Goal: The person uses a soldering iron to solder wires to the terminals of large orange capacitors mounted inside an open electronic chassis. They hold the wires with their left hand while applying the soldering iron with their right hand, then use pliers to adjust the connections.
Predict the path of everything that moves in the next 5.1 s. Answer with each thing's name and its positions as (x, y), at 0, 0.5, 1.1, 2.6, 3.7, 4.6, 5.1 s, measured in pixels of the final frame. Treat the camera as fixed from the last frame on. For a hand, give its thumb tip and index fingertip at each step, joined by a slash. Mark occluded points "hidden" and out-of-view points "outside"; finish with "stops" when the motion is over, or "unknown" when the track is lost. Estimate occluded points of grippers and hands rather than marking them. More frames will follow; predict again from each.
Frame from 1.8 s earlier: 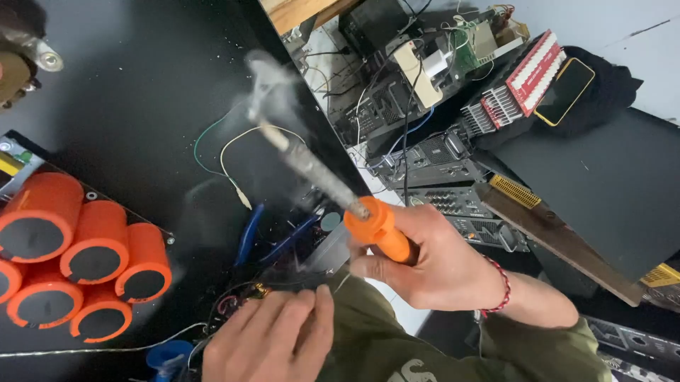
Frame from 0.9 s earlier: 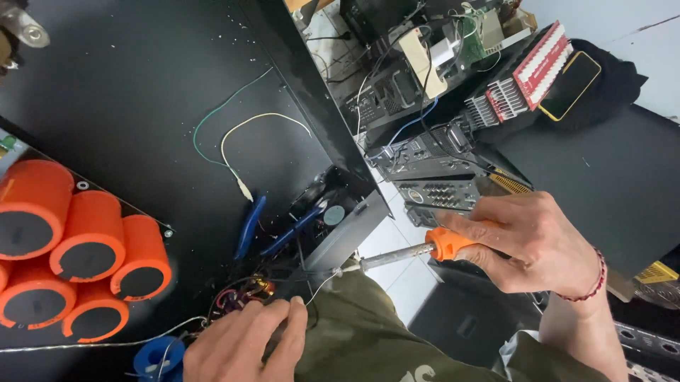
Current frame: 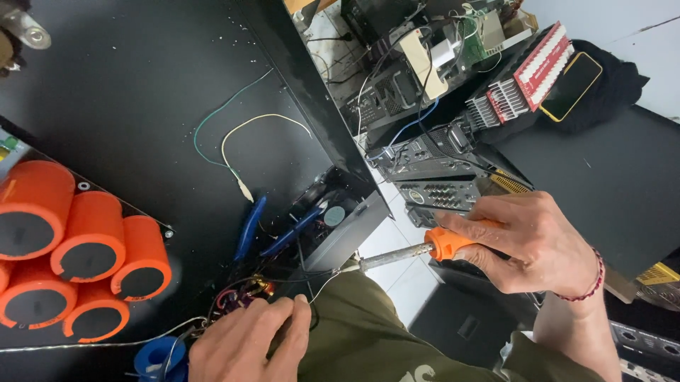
orange-handled soldering iron: (438, 244) (438, 244) (436, 245) (434, 245) (432, 243) (420, 205) (398, 208)
black cable with stripped end: (292, 280) (292, 280) (292, 280) (292, 280) (292, 280) (292, 261) (265, 245)
left hand: (299, 298)/(295, 313) (301, 301)/(305, 303) (302, 291)/(301, 306) (321, 295)/(313, 302) (291, 298)/(310, 293) (286, 268)/(284, 254) (268, 255)/(282, 258)
right hand: (459, 251)/(436, 218) (458, 251)/(438, 218) (456, 249)/(437, 218) (454, 248)/(435, 216) (452, 250)/(434, 217) (429, 220)/(423, 184) (409, 226)/(404, 188)

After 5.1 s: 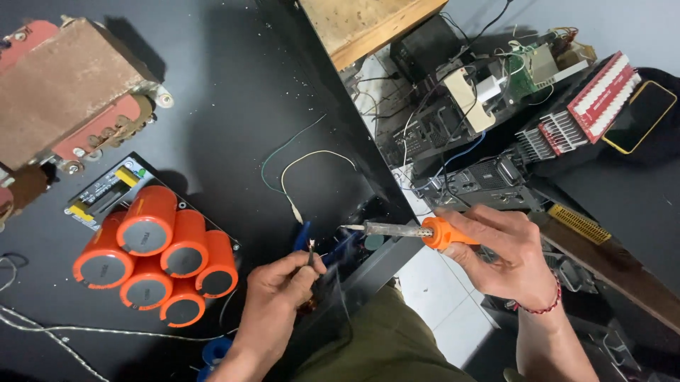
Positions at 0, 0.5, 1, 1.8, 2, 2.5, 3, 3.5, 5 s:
orange-handled soldering iron: (432, 232) (415, 225) (338, 212) (347, 222) (347, 225) (346, 225) (340, 226) (335, 225) (328, 288)
black cable with stripped end: (311, 256) (295, 253) (295, 250) (296, 275) (289, 299) (289, 326) (271, 308) (270, 303) hidden
left hand: (313, 270)/(325, 273) (300, 262)/(309, 266) (296, 260)/(305, 257) (299, 285)/(295, 308) (290, 301)/(278, 331) (281, 325)/(298, 333) (272, 320)/(285, 311) (266, 320)/(268, 310) (153, 365)/(165, 346)
right hand: (443, 249)/(438, 214) (423, 245)/(428, 217) (330, 253)/(338, 250) (320, 263)/(324, 258) (319, 266)/(314, 264) (316, 264)/(321, 268) (317, 263)/(325, 253) (314, 265)/(319, 247) (356, 302)/(332, 263)

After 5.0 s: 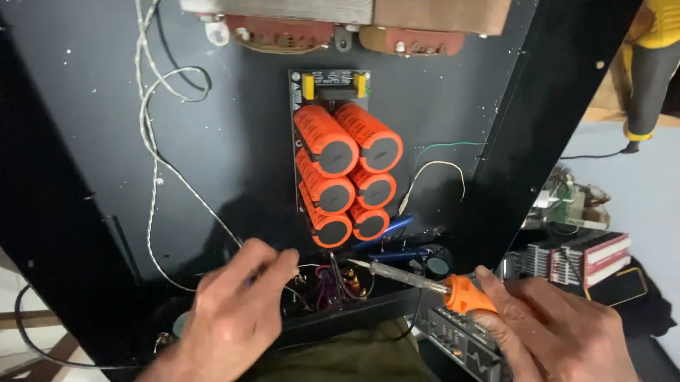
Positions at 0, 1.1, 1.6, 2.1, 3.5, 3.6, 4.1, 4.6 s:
orange-handled soldering iron: (455, 292) (436, 286) (434, 284) (430, 282) (433, 281) (432, 281) (440, 279) (469, 286)
thin silver solder wire: (308, 265) (315, 257) (315, 257) (318, 258) (326, 254) (327, 254) (302, 258) (308, 274)
left hand: (267, 266)/(294, 257) (293, 264)/(298, 239) (293, 263)/(300, 242) (299, 262)/(306, 240) (313, 258)/(328, 245) (314, 260)/(326, 256) (293, 272)/(305, 253) (270, 290)/(295, 292)
right hand: (481, 318)/(477, 274) (476, 312)/(453, 259) (469, 312)/(451, 261) (457, 303)/(445, 260) (461, 303)/(451, 256) (462, 302)/(448, 257) (483, 300)/(464, 255) (517, 324)/(499, 263)

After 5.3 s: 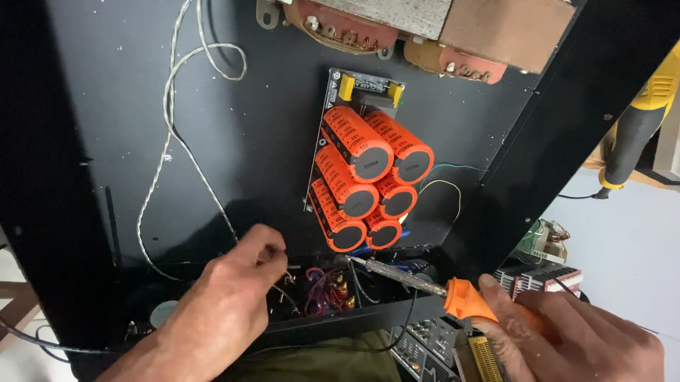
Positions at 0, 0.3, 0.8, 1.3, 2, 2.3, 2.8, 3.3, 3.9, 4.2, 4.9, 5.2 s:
orange-handled soldering iron: (455, 296) (454, 298) (452, 297) (451, 295) (451, 294) (450, 295) (451, 296) (452, 295) (456, 276) (434, 271) (429, 252) (429, 250)
thin silver solder wire: (285, 292) (299, 280) (326, 255) (332, 257) (335, 255) (336, 257) (340, 258) (344, 258) (289, 273) (287, 268) stops
black cable with stripped end: hidden hidden hidden hidden hidden hidden hidden hidden hidden hidden (311, 267) (293, 269)
left hand: (246, 284)/(280, 277) (252, 286)/(288, 279) (313, 262)/(318, 254) (316, 262)/(324, 264) (321, 259)/(328, 266) (323, 261)/(331, 270) (329, 263)/(339, 263) (333, 260)/(325, 280) (283, 264)/(299, 269) (293, 253)/(305, 258) (330, 248)/(328, 243) (325, 239)/(316, 229)
right hand: (484, 328)/(480, 281) (482, 325)/(482, 283) (481, 322)/(479, 281) (483, 319)/(477, 279) (486, 322)/(478, 280) (480, 321)/(479, 281) (483, 320)/(476, 279) (487, 319)/(478, 276) (480, 301)/(481, 266) (453, 279)/(458, 264) (433, 254)/(449, 246) (437, 252)/(451, 248)

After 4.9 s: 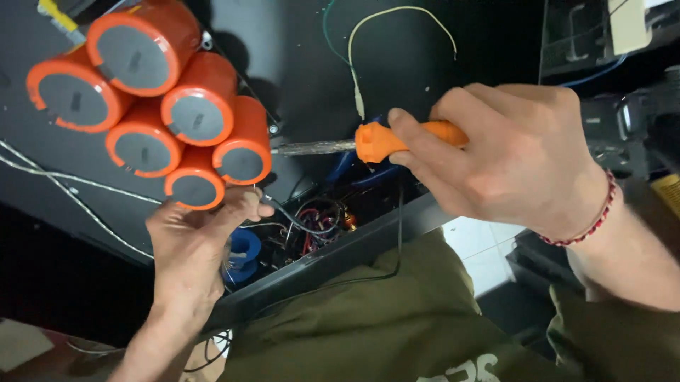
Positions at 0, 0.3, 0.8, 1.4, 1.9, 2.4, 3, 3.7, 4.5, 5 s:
thin silver solder wire: (268, 224) (268, 224) (268, 224) (268, 224) (268, 224) (268, 224) (268, 224) (268, 224) (265, 202) (271, 207)
black cable with stripped end: (236, 228) (224, 237) (216, 239) (217, 242) (217, 241) (218, 238) (217, 239) (223, 236) (233, 273) hidden
left hand: (255, 198)/(248, 194) (250, 189)/(242, 182) (251, 198)/(234, 173) (252, 199)/(233, 172) (251, 198)/(234, 171) (251, 196)/(234, 173) (246, 187)/(232, 170) (241, 178)/(231, 170) (252, 214)/(242, 187) (234, 210)/(238, 201)
right hand: (381, 141)/(392, 120) (384, 136)/(396, 120) (375, 150)/(379, 121) (380, 145)/(376, 116) (385, 144)/(376, 117) (383, 145)/(374, 116) (381, 145)/(374, 114) (380, 146)/(376, 115) (397, 144)/(392, 118) (384, 148)/(383, 118)

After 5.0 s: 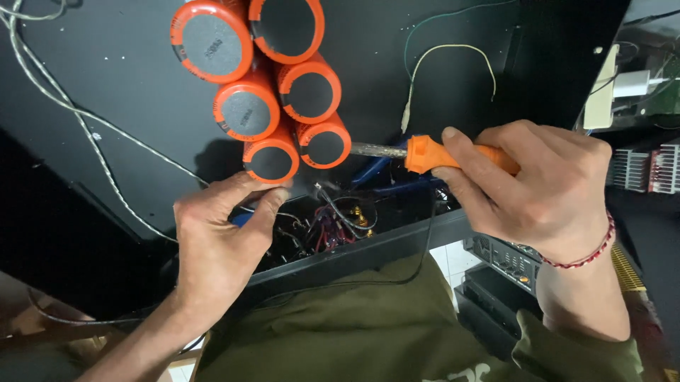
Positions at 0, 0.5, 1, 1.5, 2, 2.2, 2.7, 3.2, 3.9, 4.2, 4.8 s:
orange-handled soldering iron: (416, 154) (415, 151) (413, 147) (411, 152) (407, 167) (405, 168) (406, 163) stops
thin silver solder wire: (294, 197) (289, 169) hidden hidden hidden hidden hidden hidden hidden hidden hidden
left hand: (277, 192)/(286, 184) (292, 173)/(277, 167) (267, 166)/(255, 162) (271, 153)/(254, 156) (269, 152)/(255, 150) (273, 149)/(255, 149) (268, 153)/(255, 153) (266, 152)/(255, 151) (271, 153)/(259, 160) (273, 152)/(257, 152) (279, 167)/(262, 147)
right hand: (437, 162)/(446, 136) (434, 159)/(444, 133) (434, 155)/(443, 128) (431, 164)/(439, 141) (423, 184)/(439, 162) (437, 170)/(438, 161) (426, 182)/(440, 158) (456, 157)/(443, 155) (430, 177)/(447, 151) stops

